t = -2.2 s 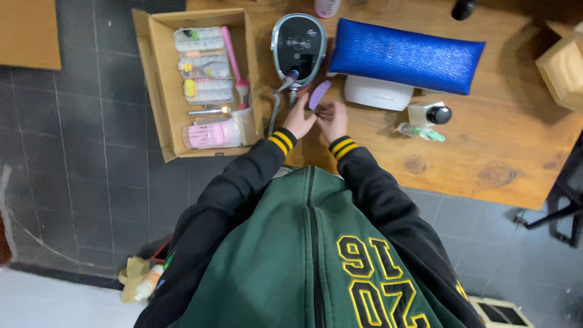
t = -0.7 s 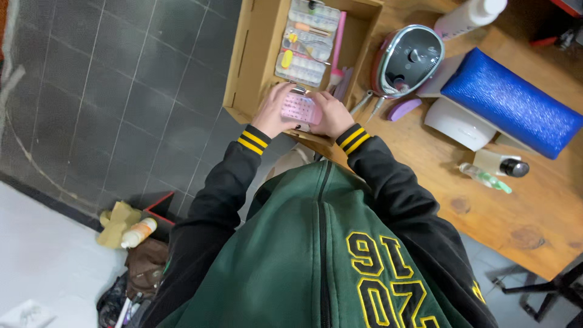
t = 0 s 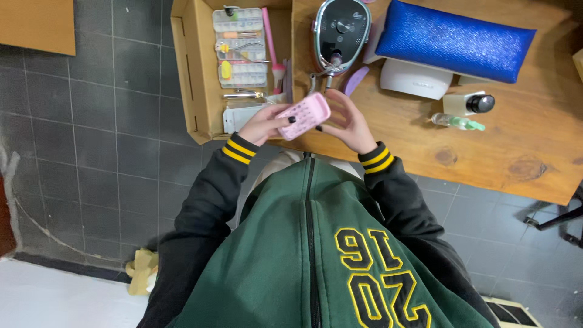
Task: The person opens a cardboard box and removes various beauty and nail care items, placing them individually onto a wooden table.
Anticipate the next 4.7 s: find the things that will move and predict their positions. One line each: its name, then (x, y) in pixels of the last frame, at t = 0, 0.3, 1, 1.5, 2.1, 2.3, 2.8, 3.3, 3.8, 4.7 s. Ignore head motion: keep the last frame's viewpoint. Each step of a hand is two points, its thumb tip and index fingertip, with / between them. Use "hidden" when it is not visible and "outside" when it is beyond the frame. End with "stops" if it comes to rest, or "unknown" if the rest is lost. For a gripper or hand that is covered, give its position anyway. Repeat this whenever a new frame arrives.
pink drill bit holder case: (303, 116) (335, 116) (337, 117) (337, 115) (338, 115) (333, 119) (340, 107) stops
white nail sticker packet: (242, 118) (242, 118) (242, 118) (242, 118) (242, 118) (242, 118) (265, 117) (269, 115) (269, 115) (225, 115)
left hand: (294, 121)/(294, 105) (331, 123)/(324, 112) (344, 125)/(332, 117) (340, 122)/(329, 114) (333, 134)/(330, 122) (285, 125)/(288, 116) (250, 125)/(246, 107) (246, 110)/(248, 105) (243, 114)/(245, 110) (206, 111)/(210, 102)
right hand: (318, 128)/(328, 89) (344, 121)/(355, 98) (339, 121)/(349, 104) (342, 116)/(351, 105) (347, 112)/(355, 99) (323, 117)/(320, 108) (272, 121)/(261, 106) (266, 122)/(259, 101) (265, 127)/(264, 108) (241, 95)/(246, 97)

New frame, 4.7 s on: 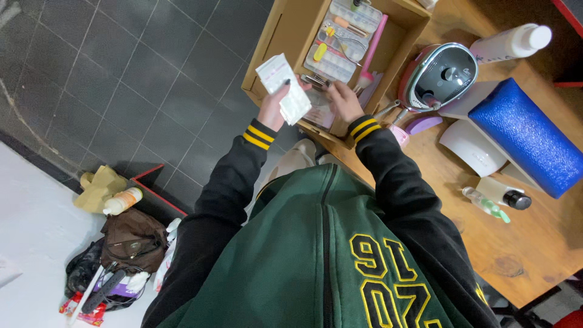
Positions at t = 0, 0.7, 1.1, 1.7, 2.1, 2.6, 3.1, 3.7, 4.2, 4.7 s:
white nail sticker packet: (282, 87) (270, 95) (271, 95) (260, 89) (287, 88) (318, 113) (335, 148) (339, 162) (353, 161) (377, 165)
pink nail tip box with hand picture: (318, 111) (310, 102) (311, 102) (322, 89) (335, 84) (389, 137) (435, 192) (426, 182) (441, 192) (467, 199)
clear plastic case: hidden hidden hidden (310, 82) (317, 85) (356, 125) (394, 180) (392, 193) (404, 195) (433, 201)
left hand: (295, 83)/(300, 75) (278, 85)/(283, 81) (280, 84)/(283, 79) (272, 80)/(273, 72) (307, 84)/(303, 74) (346, 131)/(344, 110) (377, 177)/(375, 157) (377, 190)/(371, 168) (390, 190)/(384, 170) (415, 188)/(408, 175)
right hand: (327, 83)/(325, 86) (311, 107)/(325, 92) (315, 109)/(322, 92) (324, 95)/(327, 76) (335, 87)/(342, 73) (377, 132)/(379, 131) (416, 181)/(424, 177) (406, 167)/(418, 173) (413, 175)/(431, 179) (425, 200)/(434, 192)

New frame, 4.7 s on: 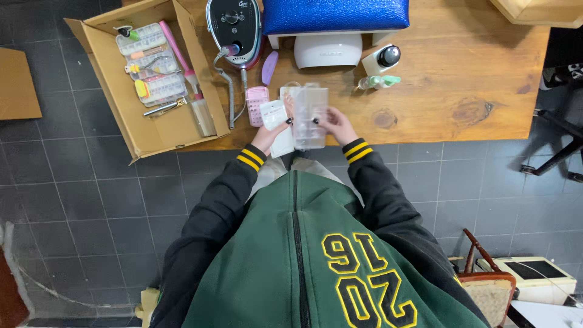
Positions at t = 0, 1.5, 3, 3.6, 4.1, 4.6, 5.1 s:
white nail sticker packet: (277, 126) (292, 120) (288, 127) (273, 129) (263, 133) (280, 121) (295, 106)
white nail sticker packet: hidden (309, 120) (331, 104) (336, 103) stops
white nail sticker packet: hidden hidden hidden (292, 110) (296, 107) (297, 97) hidden
clear plastic case: (311, 118) (334, 99) stops
left hand: (291, 120)/(286, 114) (308, 115)/(301, 109) (301, 112)/(299, 112) (283, 121)/(278, 113) (271, 127)/(265, 120) (280, 126)/(273, 116) (245, 128)/(243, 123)
right hand: (314, 122)/(319, 109) (309, 126)/(314, 119) (335, 113)/(348, 104) (298, 115)/(303, 112) (301, 110)/(312, 102) (285, 125)/(290, 117) (299, 108)/(309, 106)

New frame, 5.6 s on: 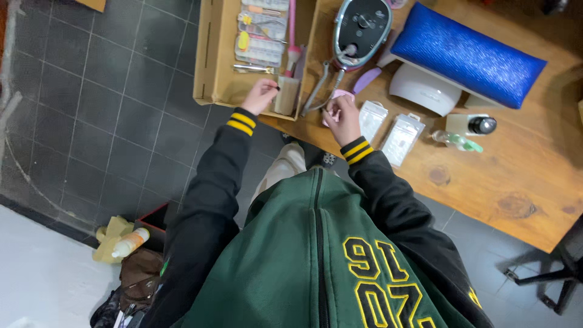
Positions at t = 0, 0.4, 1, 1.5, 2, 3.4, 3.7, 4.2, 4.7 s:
pack of wooden cotton swabs: (286, 95) (291, 98) (277, 80) (342, 121) (369, 128) (367, 123) stops
small pink dust brush: (292, 60) (292, 60) (292, 60) (292, 60) (292, 60) (292, 60) (292, 58) (312, 90) (391, 109)
left hand: (277, 90)/(276, 84) (286, 97)/(282, 88) (275, 74)/(274, 68) (335, 124)/(336, 108) (360, 132)/(363, 117) (292, 73)/(288, 74) (291, 69)/(286, 71) (297, 103)/(304, 88) (298, 85)/(293, 81)
right hand: (324, 110)/(331, 109) (297, 90)/(297, 83) (298, 89)/(303, 78) (351, 121)/(355, 116) (376, 136)/(383, 127) (310, 98)/(313, 91) (310, 94)/(314, 88) (303, 95)/(311, 81) (396, 114)/(403, 112)

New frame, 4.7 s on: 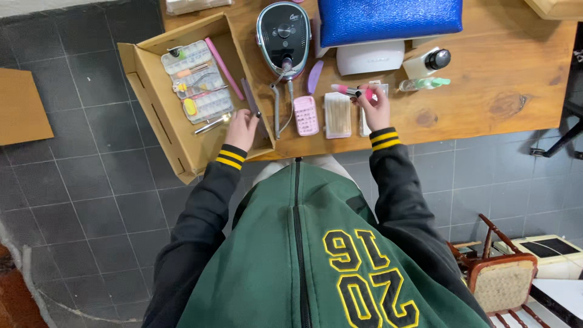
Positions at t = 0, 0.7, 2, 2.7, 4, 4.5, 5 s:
small pink dust brush: (351, 91) (338, 84) (346, 83) stops
stack of grey nail files: (253, 105) (250, 104) (250, 105) (263, 109) (243, 115) (217, 112) (270, 119)
left hand: (257, 116)/(250, 114) (258, 120)/(246, 116) (259, 117)/(251, 116) (261, 118)/(259, 111) (254, 119)/(240, 112) (223, 110)/(211, 102) (280, 131)/(281, 112)
right hand: (358, 92)/(362, 86) (353, 84)/(351, 78) (237, 105)/(229, 103) (246, 80)/(249, 77) (227, 84)/(222, 85) (238, 133)/(227, 108) (285, 147)/(283, 121)

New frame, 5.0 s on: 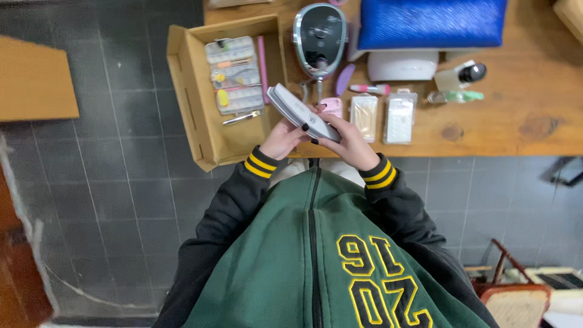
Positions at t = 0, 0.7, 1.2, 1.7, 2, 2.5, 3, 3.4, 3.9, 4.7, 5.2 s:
stack of grey nail files: (303, 113) (394, 135) (417, 134) (403, 135) (394, 141) (393, 142) (400, 140) (426, 135) (420, 136) (406, 142) (406, 142)
grey curved nail file: hidden hidden hidden (462, 130) (449, 132) (439, 121) (442, 120) (464, 125) stops
grey curved nail file: hidden hidden hidden hidden hidden hidden hidden hidden (443, 133) (451, 125) (449, 122)
left hand: (312, 125)/(314, 107) (403, 141)/(406, 130) (431, 140)/(429, 131) (413, 138)/(412, 129) (401, 143)/(399, 136) (401, 145)/(399, 138) (408, 140)/(406, 135) (434, 136)/(427, 134) (432, 140)/(426, 134) (418, 142)/(415, 137) (418, 142)/(414, 137)
right hand: (315, 141)/(316, 115) (403, 156)/(409, 141) (427, 153)/(433, 139) (449, 152)/(458, 137) (439, 151)/(449, 133) (426, 137)/(436, 122) (432, 134)/(438, 122) (429, 153)/(438, 135) (438, 154)/(449, 134) (443, 143)/(454, 126) (442, 139)/(452, 123)

